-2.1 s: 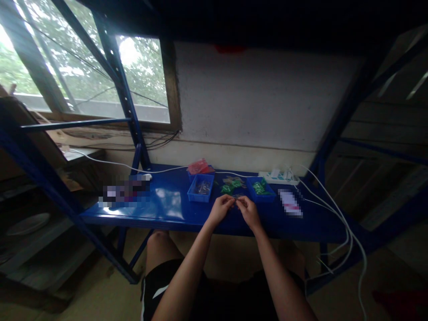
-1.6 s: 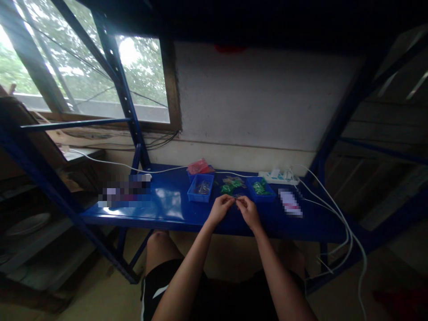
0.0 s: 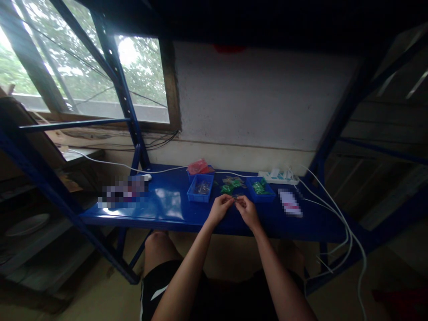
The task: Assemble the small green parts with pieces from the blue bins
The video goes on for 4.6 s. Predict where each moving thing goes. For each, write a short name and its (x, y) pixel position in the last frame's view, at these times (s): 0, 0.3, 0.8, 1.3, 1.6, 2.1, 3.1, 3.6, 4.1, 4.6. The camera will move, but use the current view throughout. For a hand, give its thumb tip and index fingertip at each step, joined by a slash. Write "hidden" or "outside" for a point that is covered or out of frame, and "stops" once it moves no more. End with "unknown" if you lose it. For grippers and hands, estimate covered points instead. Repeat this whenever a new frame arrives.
right hand: (235, 201)/(235, 200) (235, 201)/(235, 200) (236, 201)/(235, 200) (236, 201)/(235, 200) (236, 201)/(235, 200) (236, 201)/(235, 200) (243, 197)/(238, 197) (238, 198)/(237, 199) stops

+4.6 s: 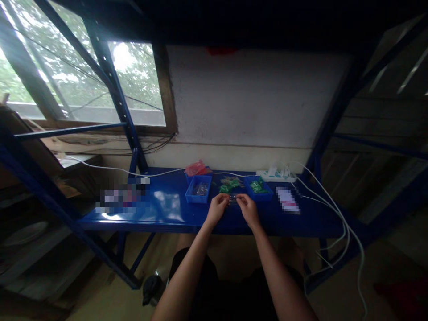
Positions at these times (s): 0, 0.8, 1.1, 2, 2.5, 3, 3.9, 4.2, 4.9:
small clear bag of metal parts: (233, 200) (233, 200) (232, 201) (200, 182) hidden hidden hidden hidden hidden
clear bag of green parts: hidden hidden hidden hidden (225, 188) (225, 188) (232, 200) stops
left hand: (230, 197)/(230, 198) (230, 197)/(232, 197) (229, 200)/(230, 198) (202, 184)/(203, 183) (227, 199)/(230, 199) (226, 193)/(230, 195) (228, 195)/(226, 198) (232, 199)/(226, 205) (233, 203)/(233, 206)
right hand: (237, 197)/(235, 197) (236, 198)/(235, 199) (236, 199)/(234, 200) (238, 198)/(237, 197) (237, 200)/(235, 199) (237, 200)/(235, 199) (233, 201)/(234, 201) (233, 200)/(234, 200) (233, 203)/(234, 207)

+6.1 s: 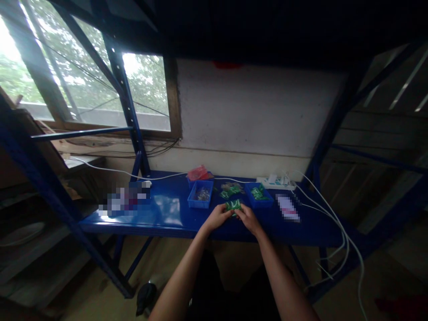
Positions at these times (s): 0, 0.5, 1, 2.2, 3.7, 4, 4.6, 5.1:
left hand: (234, 209)/(233, 213) (235, 209)/(232, 215) (233, 208)/(229, 214) (234, 209)/(231, 213) (230, 207)/(229, 210) (231, 207)/(228, 212) (232, 205)/(228, 211) (229, 203)/(228, 208)

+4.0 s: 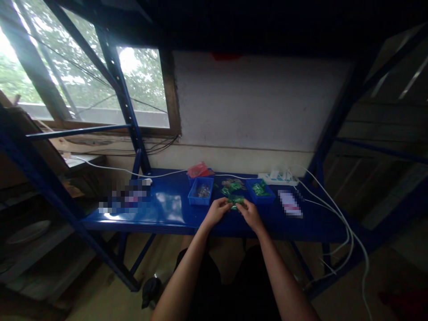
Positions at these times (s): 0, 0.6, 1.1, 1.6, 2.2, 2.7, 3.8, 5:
clear bag of green parts: (235, 203) (236, 204) (235, 201) (233, 202) (234, 200) (237, 203) (234, 205) (262, 190)
left hand: (233, 203)/(230, 208) (233, 202)/(229, 208) (230, 199)/(230, 204) (232, 201)/(230, 193) (233, 201)/(232, 203) (232, 202)/(232, 198) stops
right hand: (236, 203)/(237, 207) (236, 203)/(237, 205) (237, 202)/(237, 204) (236, 204)/(235, 203) (236, 202)/(236, 200) (238, 203)/(236, 203) (237, 204)/(237, 202) (247, 198)/(261, 185)

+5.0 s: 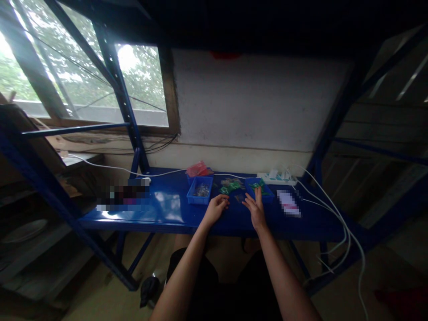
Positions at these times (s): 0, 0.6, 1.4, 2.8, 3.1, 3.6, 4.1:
small clear bag of metal parts: (239, 198) (239, 198) (239, 199) (235, 201) (232, 202) (233, 206) (232, 207)
left hand: (228, 200)/(230, 198) (228, 200)/(230, 199) (228, 201)/(230, 199) (230, 202)/(232, 200) (231, 202)/(229, 205) (233, 203)/(231, 206) (233, 204)/(232, 207)
right hand: (246, 197)/(260, 184) (251, 196)/(269, 187) (238, 202)/(235, 196) (235, 197)/(232, 197) (234, 201)/(233, 200) (234, 203)/(233, 205) (233, 203)/(232, 206)

